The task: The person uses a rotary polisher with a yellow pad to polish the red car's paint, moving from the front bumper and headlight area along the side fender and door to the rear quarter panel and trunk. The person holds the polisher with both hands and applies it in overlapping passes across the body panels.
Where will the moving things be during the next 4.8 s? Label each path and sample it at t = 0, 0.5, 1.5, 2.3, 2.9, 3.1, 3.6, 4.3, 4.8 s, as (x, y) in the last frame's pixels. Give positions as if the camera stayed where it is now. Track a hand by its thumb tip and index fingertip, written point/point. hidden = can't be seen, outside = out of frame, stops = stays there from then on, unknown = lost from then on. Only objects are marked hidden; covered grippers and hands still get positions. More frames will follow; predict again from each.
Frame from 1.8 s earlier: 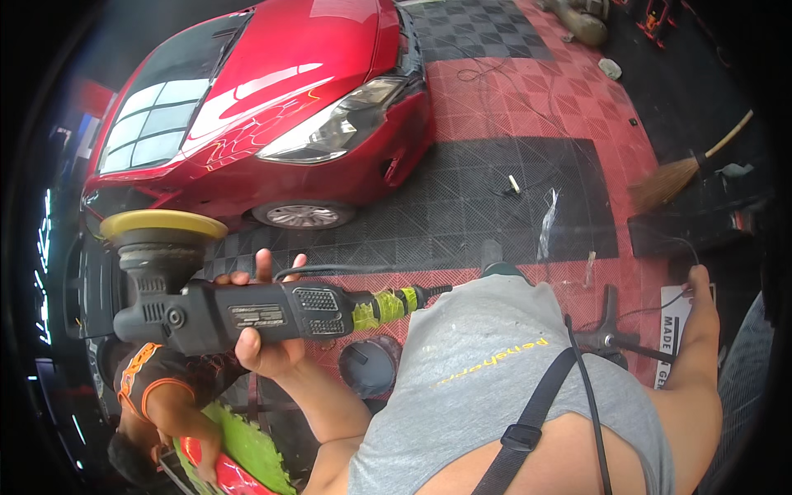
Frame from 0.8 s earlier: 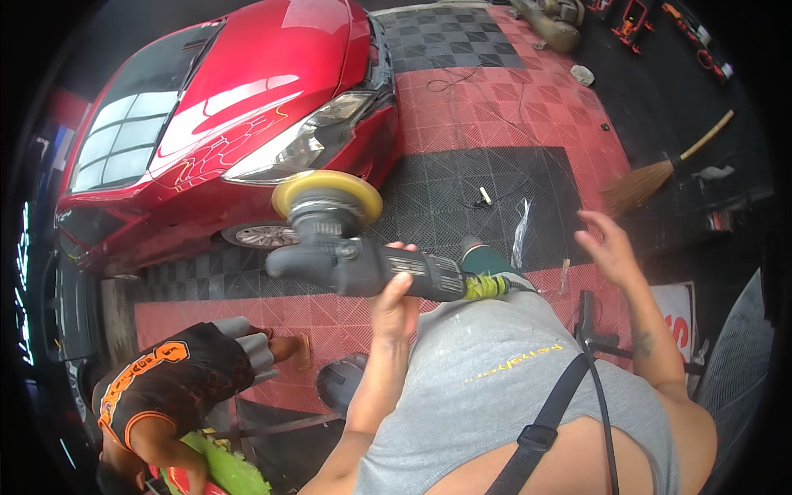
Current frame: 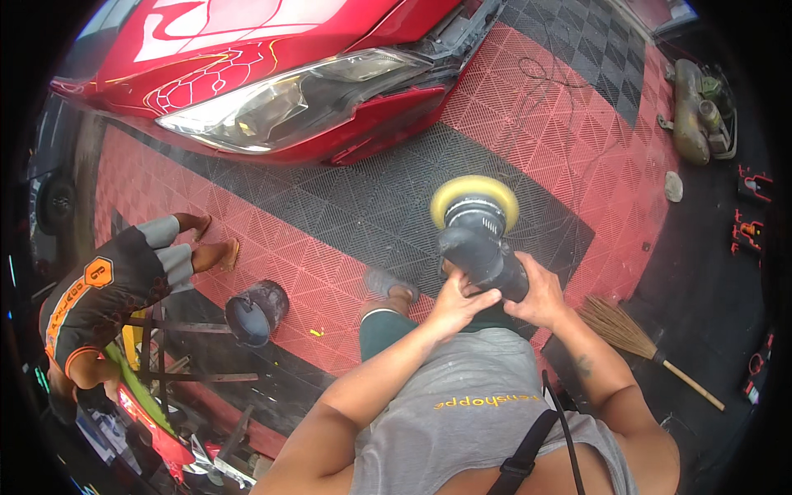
black rotary polisher with yellow pad: (479, 247) (408, 290) (453, 160) (455, 180) (454, 179) (455, 180) (458, 177) (455, 172) (437, 157)
white extension cord socket: (482, 244) (482, 244) (482, 244) (482, 244) (482, 244) (544, 209) (520, 208) (534, 218) hidden
left hand: (498, 294)/(481, 260) (408, 304)/(411, 293) (471, 168)/(470, 165) (475, 195)/(471, 177) (474, 196)/(470, 177) (476, 199)/(473, 178) (477, 197)/(474, 174) (480, 192)/(475, 174) (461, 168)/(456, 160)
right hand: (505, 303)/(514, 253) (454, 323)/(443, 277) (482, 183)/(475, 155) (522, 190)/(519, 184) (532, 216)/(536, 221) (492, 221)/(495, 221) (487, 220)/(489, 223) (512, 199)/(516, 172) (463, 181)/(456, 155)

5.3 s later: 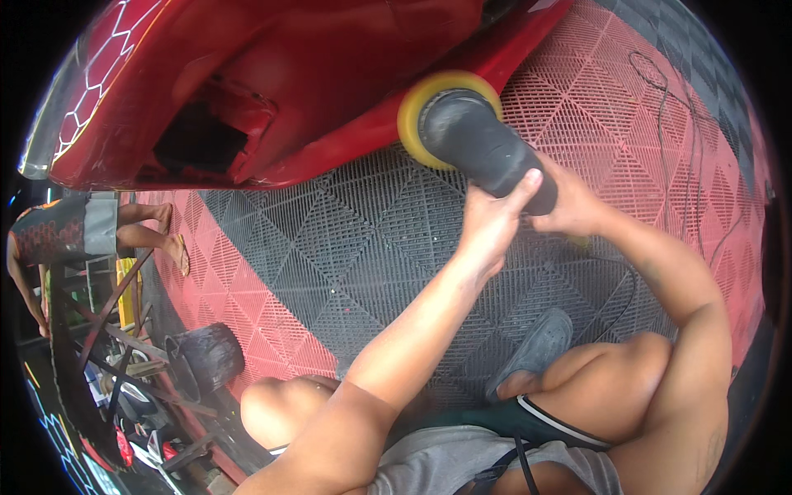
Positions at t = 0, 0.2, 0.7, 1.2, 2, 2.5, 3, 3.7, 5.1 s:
black rotary polisher with yellow pad: (480, 145) (439, 166) (473, 144) (392, 186) (309, 213) (301, 213) (373, 183) (453, 152) (311, 207)
left hand: (537, 173)/(521, 159) (493, 188)/(484, 172) (523, 179)/(513, 160) (434, 199)/(431, 182) (324, 218)/(339, 201) (316, 217)/(333, 202) (414, 191)/(412, 174) (512, 172)/(498, 159) (348, 225)/(346, 193)
right hand: (532, 221)/(518, 156) (504, 235)/(491, 176) (525, 230)/(520, 161) (465, 247)/(449, 186) (382, 261)/(362, 207) (378, 257)/(354, 208) (455, 233)/(428, 175) (519, 228)/(505, 164) (394, 230)/(356, 181)

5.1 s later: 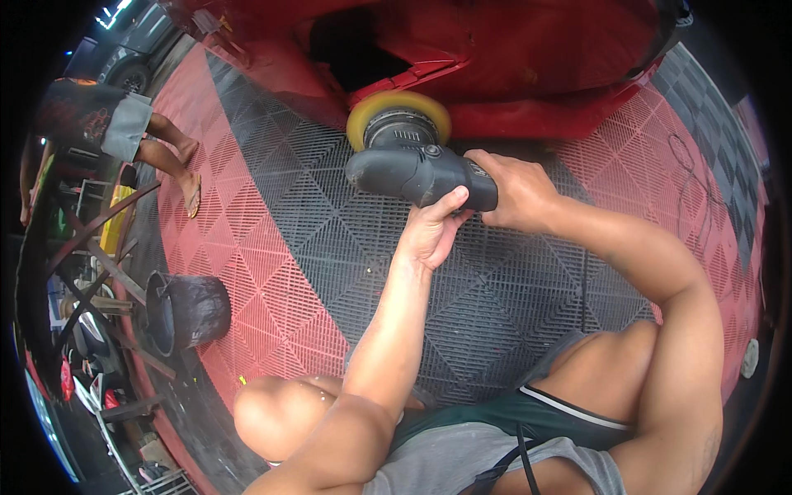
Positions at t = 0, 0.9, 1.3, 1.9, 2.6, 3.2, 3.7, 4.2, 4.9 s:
black rotary polisher with yellow pad: (415, 167) (490, 150) (507, 112) (550, 106) (570, 136) (571, 152) (474, 162) (578, 94) (506, 140)
left hand: (460, 192)/(449, 168) (548, 189)/(528, 159) (577, 176)/(555, 135) (622, 183)/(595, 148) (634, 187)/(607, 159) (626, 196)/(601, 177) (527, 200)/(511, 173) (642, 182)/(616, 138) (562, 195)/(541, 158)
right hand: (485, 215)/(466, 159) (550, 212)/(539, 153) (569, 200)/(573, 130) (584, 198)/(589, 134) (604, 204)/(600, 143) (609, 210)/(603, 155) (543, 211)/(528, 156) (596, 187)/(606, 126) (552, 206)/(550, 148)

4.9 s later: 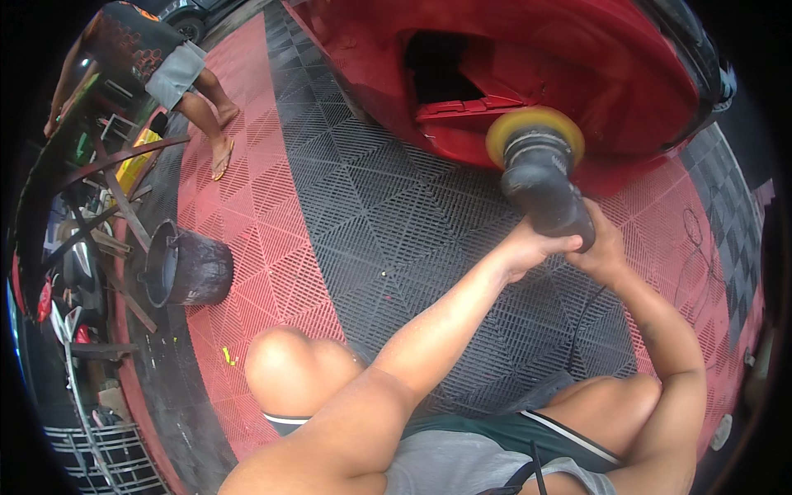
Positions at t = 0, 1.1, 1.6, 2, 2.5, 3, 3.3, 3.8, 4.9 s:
black rotary polisher with yellow pad: (544, 183) (407, 151) (448, 87) (578, 115) (421, 62) (590, 72) (676, 148) (538, 47) (664, 77)
left hand: (583, 242)/(570, 206) (450, 191)/(449, 157) (528, 174)/(507, 112) (627, 220)/(581, 140) (512, 145)/(486, 88) (622, 170)/(578, 99) (677, 228)/(638, 158) (589, 142)/(552, 96) (732, 152)/(706, 126)
right hand: (569, 250)/(579, 199) (474, 214)/(466, 147) (499, 206)/(524, 110) (535, 224)/(566, 156) (459, 201)/(500, 92) (516, 163)/(590, 123) (607, 192)/(622, 170) (530, 256)/(603, 117) (666, 266)/(670, 182)

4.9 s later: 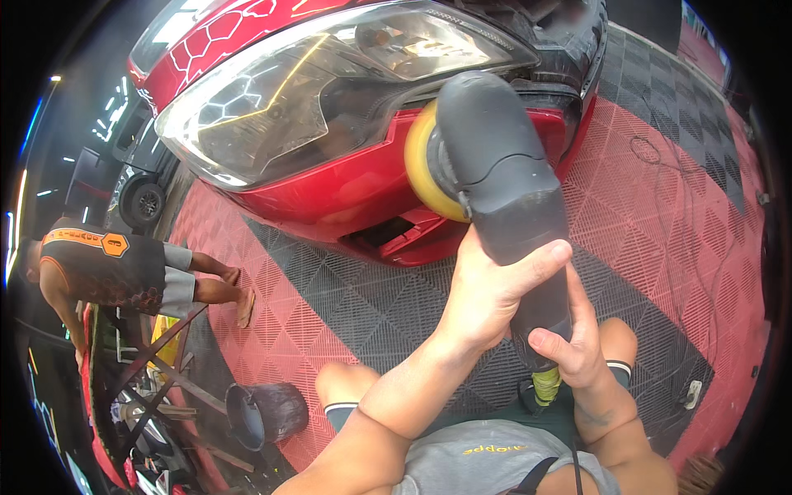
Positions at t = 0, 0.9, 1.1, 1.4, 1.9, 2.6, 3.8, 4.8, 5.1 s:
black rotary polisher with yellow pad: (501, 192) (394, 241) (335, 260) (270, 276) (401, 243) (465, 228) (574, 180) (455, 230) (369, 270)
left hand: (559, 243)/(546, 211) (441, 303)/(440, 264) (366, 313)/(369, 261) (281, 311)/(298, 268) (438, 322)/(427, 263) (520, 280)/(510, 240) (599, 244)/(575, 206) (494, 296)/(469, 243) (436, 319)/(415, 267)
right hand: (533, 338)/(547, 245) (454, 376)/(472, 278) (397, 380)/(411, 284) (333, 369)/(329, 285) (429, 362)/(452, 287) (495, 353)/(520, 266) (542, 287)/(553, 235) (447, 296)/(459, 260) (411, 308)/(414, 269)

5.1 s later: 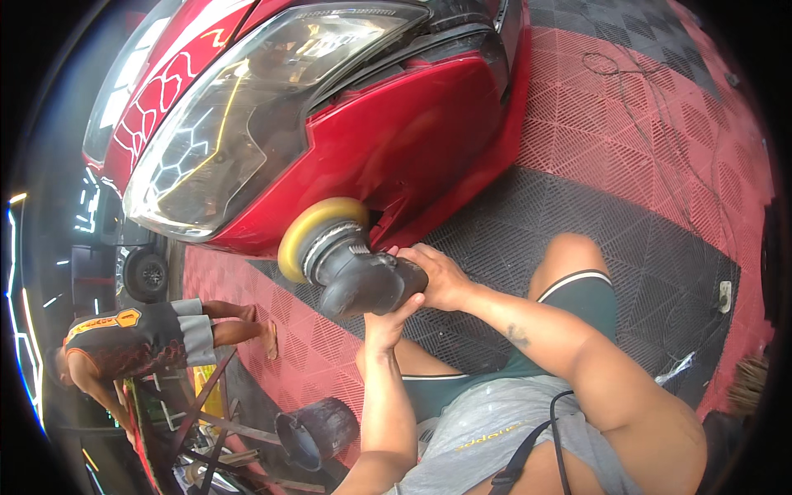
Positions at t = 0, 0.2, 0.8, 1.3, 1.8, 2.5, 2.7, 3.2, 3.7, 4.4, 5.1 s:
black rotary polisher with yellow pad: (353, 270) (419, 206) (395, 233) (300, 280) (221, 289) (248, 276) (239, 287) (228, 276) (253, 285) (232, 296) (361, 291)
left hand: (429, 296)/(394, 252) (478, 256)/(438, 213) (456, 273)/(418, 242) (315, 337)/(315, 285) (222, 315)/(234, 281) (249, 320)/(258, 282) (236, 308)/(249, 274) (225, 307)/(232, 271) (255, 308)/(271, 271) (223, 310)/(236, 274) (367, 301)/(379, 275)
right hand: (407, 292)/(397, 254) (438, 263)/(436, 236) (439, 278)/(431, 243) (383, 352)/(359, 287) (284, 347)/(263, 287) (306, 350)/(297, 291) (291, 335)/(270, 281) (285, 338)/(262, 287) (298, 339)/(274, 282) (275, 330)/(241, 279) (409, 315)/(381, 272)

